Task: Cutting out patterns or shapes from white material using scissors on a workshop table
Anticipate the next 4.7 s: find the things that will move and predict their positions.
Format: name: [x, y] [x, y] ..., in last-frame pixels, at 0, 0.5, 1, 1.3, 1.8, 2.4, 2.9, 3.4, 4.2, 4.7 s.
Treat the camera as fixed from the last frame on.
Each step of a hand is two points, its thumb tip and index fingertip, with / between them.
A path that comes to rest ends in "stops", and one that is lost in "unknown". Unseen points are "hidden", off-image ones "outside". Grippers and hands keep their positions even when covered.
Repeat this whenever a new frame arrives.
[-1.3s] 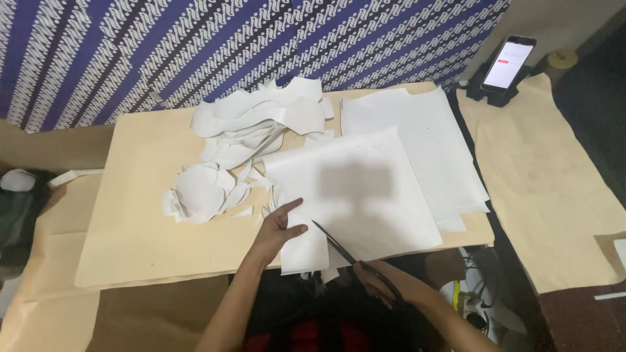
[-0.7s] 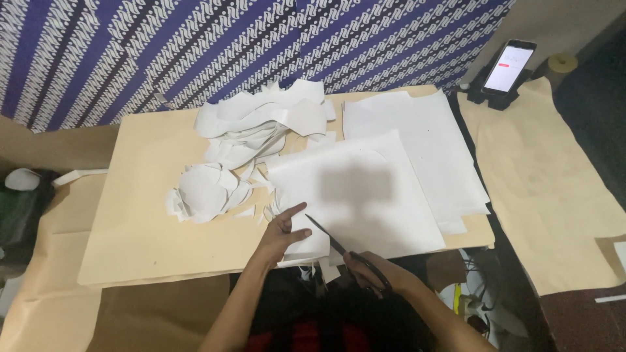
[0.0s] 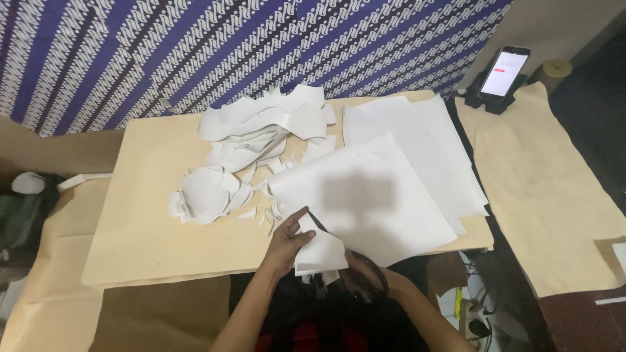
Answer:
black scissors: [348, 258] [341, 265] [361, 276] [357, 277] [350, 271] [337, 265] [333, 263] [328, 265] [329, 248] [335, 244]
large white sheet: [367, 202] [368, 203] [374, 200] [377, 200] [377, 200] [383, 205] [384, 202] [382, 200] [383, 199] [383, 193]
curled white strip: [317, 249] [309, 233] [332, 251] [331, 251] [334, 247] [320, 250] [313, 252] [311, 253] [305, 251] [307, 232]
left hand: [315, 233]/[307, 208] [308, 234]/[306, 212] [330, 243]/[315, 206] [322, 228]/[314, 204] [327, 231]/[317, 203] [319, 230]/[318, 202] [323, 231]/[315, 205] [325, 231]/[316, 207] [319, 236]/[312, 209] [312, 202]/[301, 187]
right hand: [343, 253]/[352, 285] [347, 261]/[341, 291] [359, 264]/[347, 295] [351, 264]/[341, 291] [343, 257]/[326, 274] [334, 261]/[313, 265] [327, 259]/[312, 274] [322, 266]/[317, 279] [325, 242]/[310, 245] [341, 239]/[329, 256]

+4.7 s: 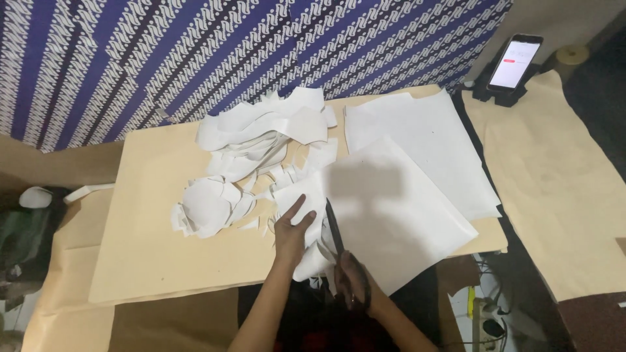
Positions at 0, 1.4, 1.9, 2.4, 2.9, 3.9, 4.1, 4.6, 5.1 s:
black scissors: [340, 252] [338, 215] [340, 219] [395, 208] [390, 242] [360, 273] [363, 266] stops
curled white strip: [311, 242] [316, 241] [310, 241] [322, 192] [310, 208] [312, 219] stops
left hand: [315, 212]/[303, 196] [311, 214]/[296, 197] [302, 212]/[286, 194] [314, 211]/[309, 201] [322, 221]/[295, 182] [329, 233]/[307, 202] [332, 235]/[316, 204] [333, 234]/[312, 205] [332, 233]/[311, 203]
right hand: [346, 247]/[335, 265] [330, 220]/[341, 239] [328, 222]/[340, 244] [346, 219]/[363, 219] [363, 243]/[359, 247] [360, 292]/[346, 266] [356, 288]/[358, 264] [365, 295]/[351, 271] [355, 290]/[355, 272]

